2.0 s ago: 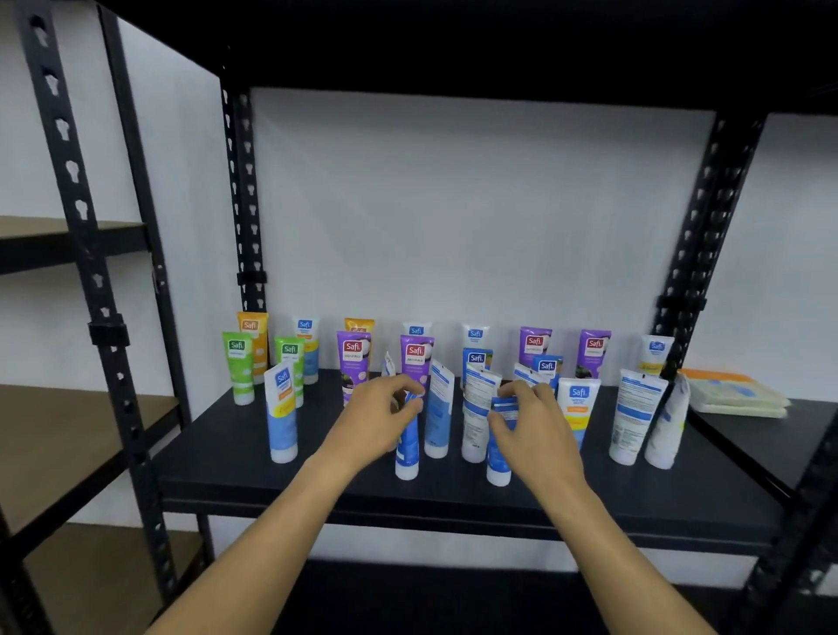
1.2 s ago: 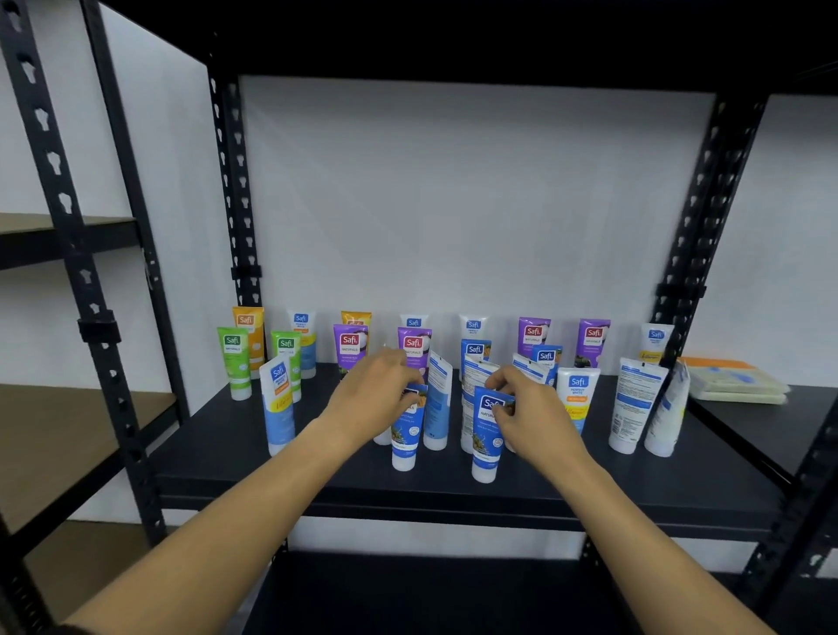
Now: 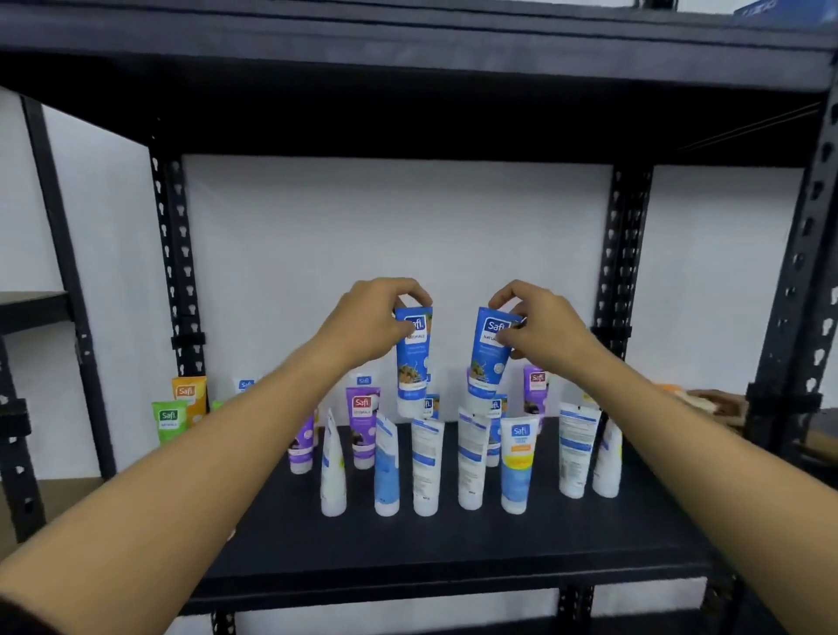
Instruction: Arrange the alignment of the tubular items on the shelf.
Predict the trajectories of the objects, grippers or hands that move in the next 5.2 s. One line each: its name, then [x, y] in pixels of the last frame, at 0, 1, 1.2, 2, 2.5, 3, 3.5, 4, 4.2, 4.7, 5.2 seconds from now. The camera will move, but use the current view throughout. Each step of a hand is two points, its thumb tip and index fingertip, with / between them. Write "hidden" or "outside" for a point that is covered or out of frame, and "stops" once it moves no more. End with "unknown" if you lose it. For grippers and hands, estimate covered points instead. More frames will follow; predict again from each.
dark blue Safi tube: [412, 360] [560, 371] [561, 383] [569, 400] [569, 400] [568, 400] [565, 400] stops
dark blue Safi tube: [488, 357] [608, 373] [605, 386] [612, 407] stops
left hand: [410, 322]/[426, 302] [562, 352]/[566, 341] [560, 367]/[571, 357] [569, 396]/[579, 386] [569, 398]/[578, 387] [563, 398]/[572, 387] [557, 394]/[564, 386] [556, 393]/[564, 385] [556, 392]/[564, 383] [566, 373]/[572, 374] [630, 432]/[610, 390]
right hand: [502, 334]/[495, 310] [621, 357]/[605, 345] [618, 372]/[600, 363] [621, 408]/[614, 387] [610, 427]/[625, 397] [611, 429]/[631, 391] [609, 425]/[628, 390] [608, 421]/[628, 389] [608, 420]/[629, 389] [648, 458]/[652, 415] [628, 455]/[644, 416]

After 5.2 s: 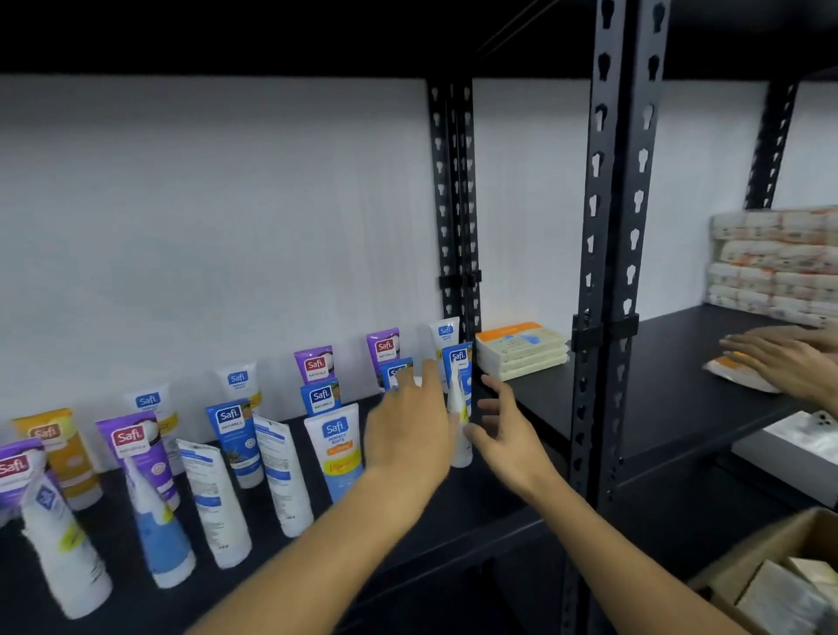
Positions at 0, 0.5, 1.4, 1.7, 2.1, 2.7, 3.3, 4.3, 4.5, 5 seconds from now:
white tube with yellow band: [460, 419] [456, 417] [477, 410] [476, 409] [484, 409] [486, 409] [489, 409] [496, 406] stops
left hand: [457, 403]/[433, 356] [455, 451]/[403, 412] [426, 452]/[394, 413] [434, 451]/[400, 410] [438, 458]/[406, 416] [436, 461]/[410, 413] [437, 464]/[408, 416] stops
right hand: [466, 425]/[479, 375] [469, 431]/[475, 390] [469, 438]/[494, 396] [470, 446]/[494, 393] [477, 444]/[503, 394] [478, 444]/[501, 392] [482, 443]/[504, 393] [486, 439]/[509, 389] stops

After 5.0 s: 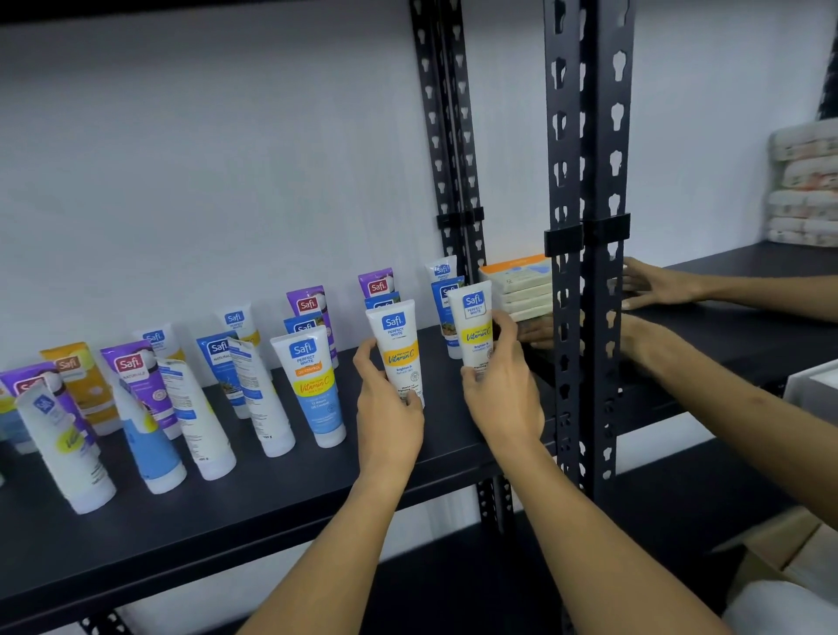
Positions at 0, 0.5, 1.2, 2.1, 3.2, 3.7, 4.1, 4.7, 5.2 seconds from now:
left hand: [412, 393]/[375, 339] [421, 419]/[386, 394] [308, 411]/[325, 405] [116, 352]/[127, 324] outside outside outside outside outside
right hand: [471, 370]/[497, 314] [462, 403]/[496, 358] [360, 375]/[379, 368] [205, 358]/[207, 305] [6, 453]/[27, 376] [52, 480]/[56, 399] [23, 490]/[35, 406] [23, 508]/[42, 418] outside

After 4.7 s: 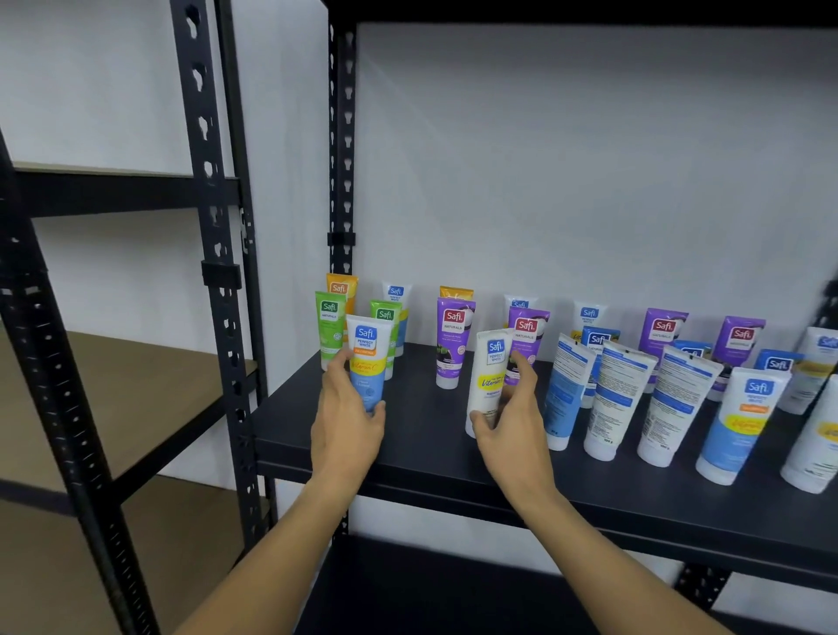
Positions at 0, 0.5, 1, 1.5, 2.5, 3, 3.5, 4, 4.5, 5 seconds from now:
white, yellow and light blue tube: [367, 365] [334, 344] [306, 342] [307, 342] [307, 343] [306, 342] [304, 342] [304, 349] stops
white tube with yellow band: [488, 382] [447, 377] [375, 370] [363, 357] stops
left hand: [381, 404]/[351, 352] [344, 384]/[314, 331] [313, 381]/[281, 330] [304, 385]/[282, 335] [300, 385]/[282, 334] [301, 385]/[281, 332] [304, 380]/[276, 331] [339, 419]/[312, 376] [457, 440]/[430, 404] [563, 432]/[529, 371]
right hand: [473, 415]/[512, 354] [431, 414]/[469, 350] [362, 403]/[399, 341] [349, 392]/[386, 335] [351, 397]/[378, 339] [353, 395]/[375, 338] [351, 397]/[379, 338] [415, 433]/[444, 396] [518, 459]/[513, 428] [631, 430]/[661, 391]

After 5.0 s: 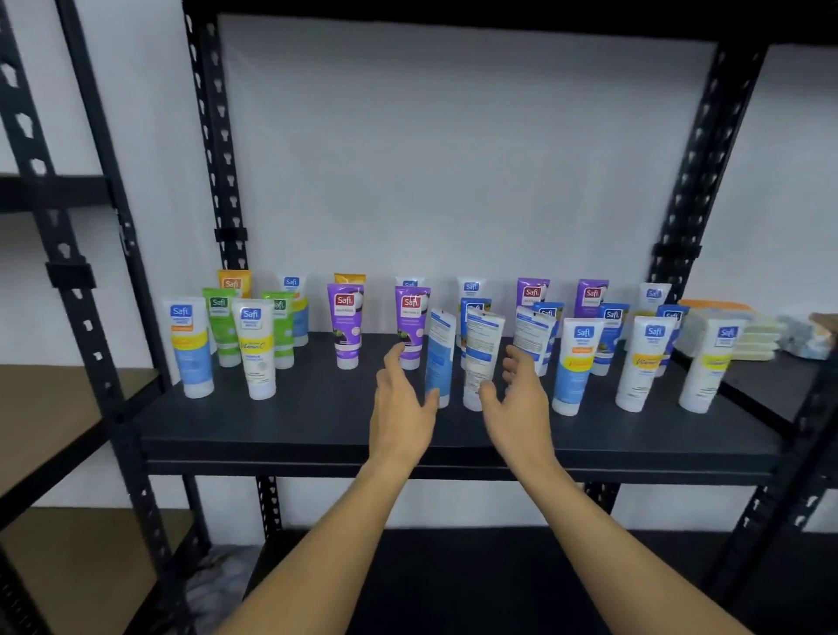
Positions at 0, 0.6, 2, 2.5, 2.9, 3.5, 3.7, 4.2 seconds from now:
white, yellow and light blue tube: [440, 357] [436, 356] [422, 348] [399, 342] [345, 345] [337, 343] stops
white tube with yellow band: [481, 359] [481, 358] [477, 361] [479, 362] [452, 354] [408, 348] stops
left hand: [435, 389]/[401, 340] [445, 383]/[418, 334] [429, 385]/[403, 335] [407, 380]/[378, 329] [351, 382]/[322, 329] [342, 380]/[311, 333] stops
right hand: [485, 379]/[509, 344] [476, 389]/[499, 354] [467, 399]/[499, 358] [465, 402]/[494, 352] [435, 396]/[464, 345] [393, 387]/[419, 338] stops

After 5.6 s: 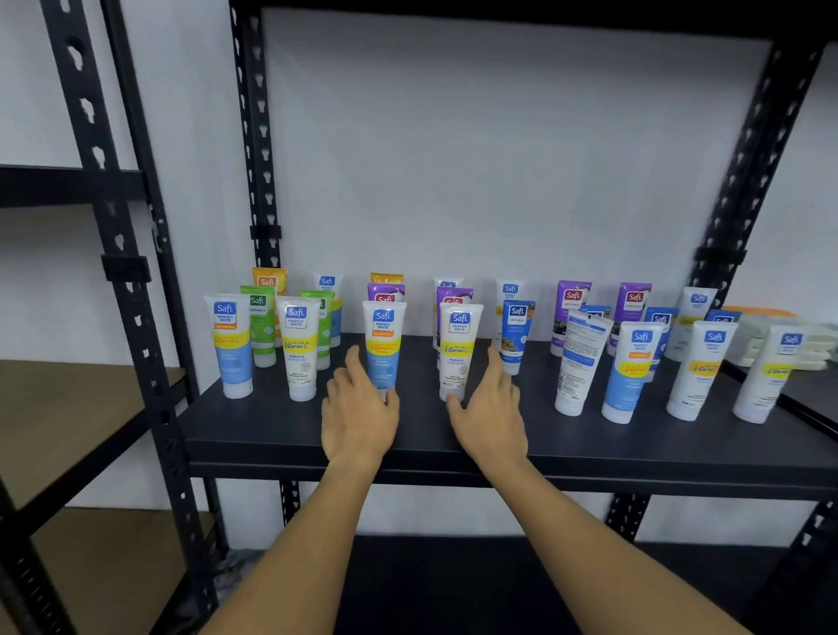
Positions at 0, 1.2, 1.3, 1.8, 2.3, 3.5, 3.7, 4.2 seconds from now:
white tube with yellow band: [580, 363] [580, 363] [579, 361] [573, 354] [546, 358] [539, 353] [534, 353] [526, 350]
white, yellow and light blue tube: [630, 372] [630, 372] [630, 371] [620, 368] [604, 358] stops
left hand: [391, 388]/[350, 347] [590, 390]/[556, 352] [594, 387]/[560, 348] [595, 381]/[566, 351] [562, 382]/[541, 345] [561, 381]/[528, 341] [550, 387]/[526, 341] [542, 383]/[517, 336]
right hand: [450, 393]/[494, 349] [641, 385]/[690, 351] [635, 385]/[686, 348] [614, 392]/[658, 351] [602, 384]/[645, 344] [600, 391]/[636, 349] stops

